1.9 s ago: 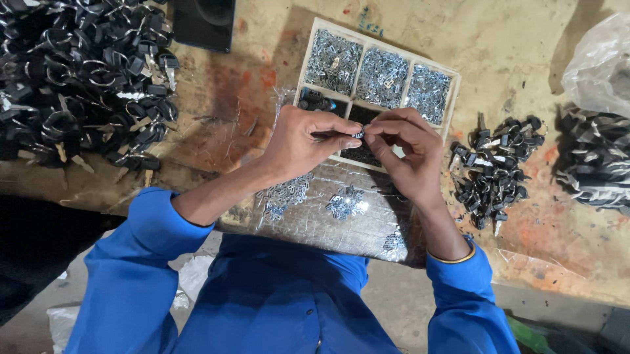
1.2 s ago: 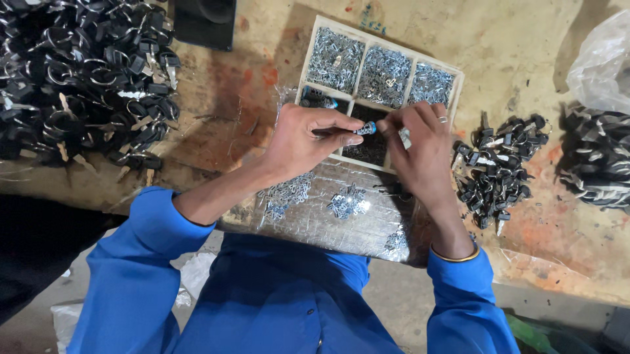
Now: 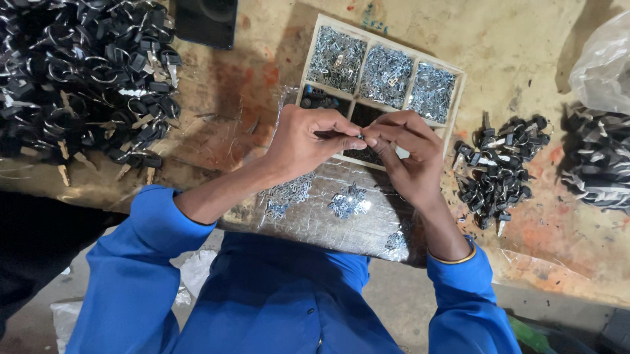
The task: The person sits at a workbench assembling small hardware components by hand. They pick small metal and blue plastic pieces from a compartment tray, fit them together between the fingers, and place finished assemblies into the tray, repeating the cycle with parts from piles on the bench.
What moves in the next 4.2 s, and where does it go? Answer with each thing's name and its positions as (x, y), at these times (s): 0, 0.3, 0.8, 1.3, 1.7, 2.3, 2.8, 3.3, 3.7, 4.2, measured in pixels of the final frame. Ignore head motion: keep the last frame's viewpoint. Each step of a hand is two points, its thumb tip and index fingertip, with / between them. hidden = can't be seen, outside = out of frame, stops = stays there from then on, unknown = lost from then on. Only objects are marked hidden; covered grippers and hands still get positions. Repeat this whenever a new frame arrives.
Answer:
metal lock cylinder with blue end: (360, 137) (359, 137) (360, 133) (364, 133) (361, 134) (366, 125) stops
left hand: (357, 141)/(357, 132) (356, 142)/(354, 133) (356, 140)/(353, 132) (357, 139)/(356, 129) (357, 140)/(357, 130) (353, 130)/(356, 119) stops
right hand: (368, 140)/(369, 129) (366, 141)/(367, 130) (371, 140)/(367, 131) (376, 132)/(373, 124) (371, 137)/(367, 126) (380, 132)/(381, 120) (379, 123)/(380, 115) (373, 127)/(372, 118) (371, 135)/(368, 120) (374, 134)/(375, 117)

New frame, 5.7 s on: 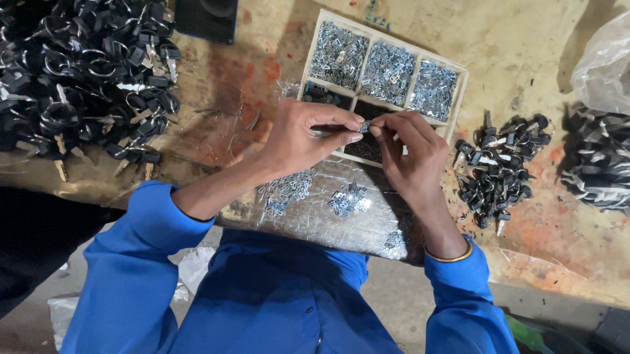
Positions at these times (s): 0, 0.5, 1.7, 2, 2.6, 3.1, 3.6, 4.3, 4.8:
metal lock cylinder with blue end: (363, 128) (365, 126) (368, 129) (365, 135) (335, 227) (313, 268) (307, 260) (304, 263) (272, 254)
left hand: (355, 135)/(357, 123) (355, 134)/(358, 122) (357, 135)/(361, 125) (354, 142)/(355, 131) (320, 237)/(319, 225) (305, 275)/(306, 260) (300, 269)/(300, 256) (296, 274)/(295, 263) (260, 267)/(261, 257)
right hand: (376, 125)/(378, 122) (380, 125)/(377, 117) (400, 121)/(396, 104) (415, 193)/(420, 187) (409, 236)/(417, 231) (351, 273)/(374, 248) (342, 276)/(346, 264) (315, 273)/(326, 265) (291, 256)/(294, 233)

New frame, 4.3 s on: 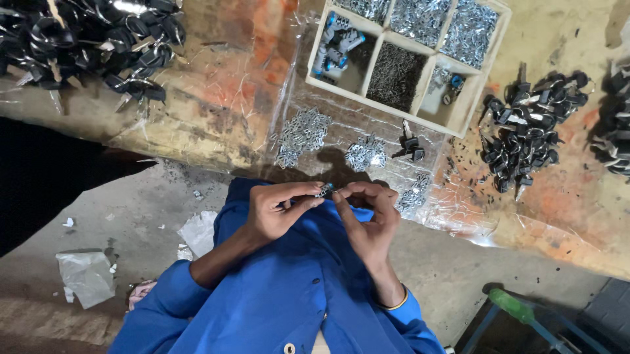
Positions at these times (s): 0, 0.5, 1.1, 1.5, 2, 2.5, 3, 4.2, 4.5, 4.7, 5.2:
metal lock cylinder with blue end: (324, 190) (292, 177) (302, 182) (298, 185) (290, 181) (294, 180) (320, 192) (338, 197) stops
left hand: (315, 201)/(315, 189) (279, 190)/(281, 179) (291, 195)/(293, 183) (287, 197)/(291, 187) (280, 194)/(279, 184) (285, 194)/(284, 184) (310, 203)/(312, 192) (327, 210)/(328, 197) stops
right hand: (336, 198)/(349, 190) (313, 177)/(318, 151) (317, 195)/(320, 189) (303, 196)/(310, 186) (322, 163)/(324, 145) (324, 156)/(329, 136) (342, 212)/(343, 209) (369, 218)/(380, 202) (374, 219)/(399, 196) (375, 222)/(376, 219) (344, 206)/(351, 189)

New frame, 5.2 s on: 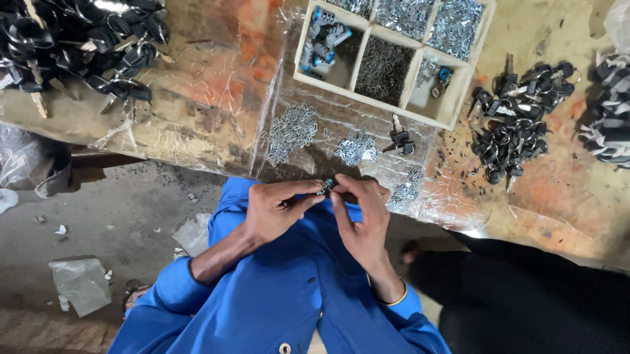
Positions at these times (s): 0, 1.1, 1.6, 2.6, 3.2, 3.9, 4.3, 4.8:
metal lock cylinder with blue end: (326, 186) (315, 185) (301, 177) (313, 179) (320, 196) (326, 195) (326, 189) (332, 211)
black-headed keys on a ring: (401, 141) (401, 141) (401, 141) (401, 141) (401, 141) (445, 172) (383, 195) (350, 210)
left hand: (317, 200)/(318, 185) (309, 197)/(309, 182) (293, 190)/(292, 178) (306, 193)/(303, 179) (306, 206)/(308, 197) (322, 195)/(322, 187) (322, 190)/(320, 181) (330, 224)/(327, 207)
right hand: (334, 195)/(340, 178) (326, 198)/(323, 187) (315, 184)/(308, 164) (327, 187)/(328, 181) (316, 205)/(324, 187) (438, 178)/(456, 172) (381, 199)/(390, 186) (346, 223)/(347, 210)

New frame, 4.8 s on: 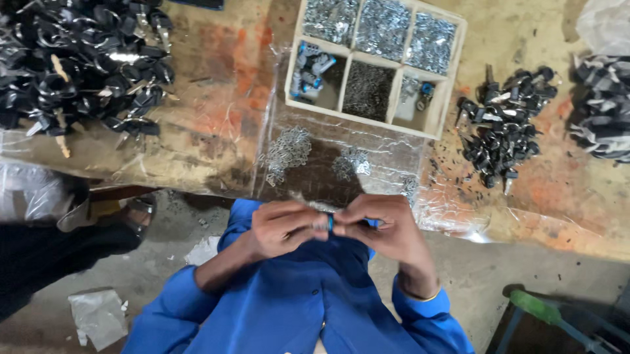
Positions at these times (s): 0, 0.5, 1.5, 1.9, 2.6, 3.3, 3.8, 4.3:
black-headed keys on a ring: (346, 221) (490, 117) hidden hidden hidden hidden hidden hidden
left hand: (325, 235)/(320, 219) (311, 217)/(308, 201) (300, 69)/(302, 67) (310, 74)/(296, 70) (362, 58)/(364, 39) (360, 55)/(356, 35) (358, 52)/(353, 37) (358, 55)/(353, 41)
right hand: (339, 232)/(338, 221) (481, 118)/(490, 104) (395, 137)/(402, 128) (346, 88)/(350, 74) (383, 66)/(376, 53) (381, 42)/(374, 35) (373, 43)/(366, 34) (371, 47)/(365, 37)

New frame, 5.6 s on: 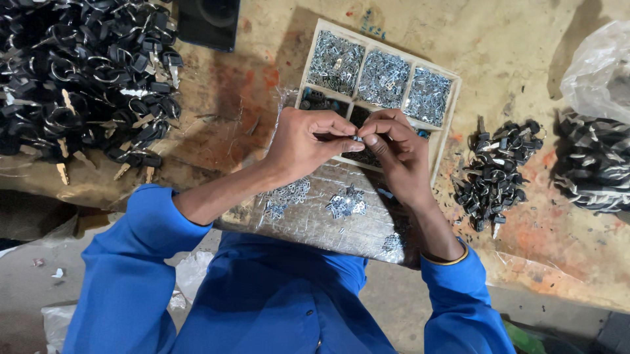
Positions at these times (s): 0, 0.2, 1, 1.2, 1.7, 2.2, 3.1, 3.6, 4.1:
right hand: (365, 139)/(361, 134) (366, 140)/(362, 137) (364, 151)/(356, 142) (380, 136)/(378, 124) (381, 129)/(386, 122) (371, 134)/(376, 129) (367, 149)/(368, 138) (373, 142)/(377, 133) (369, 145)/(369, 135)

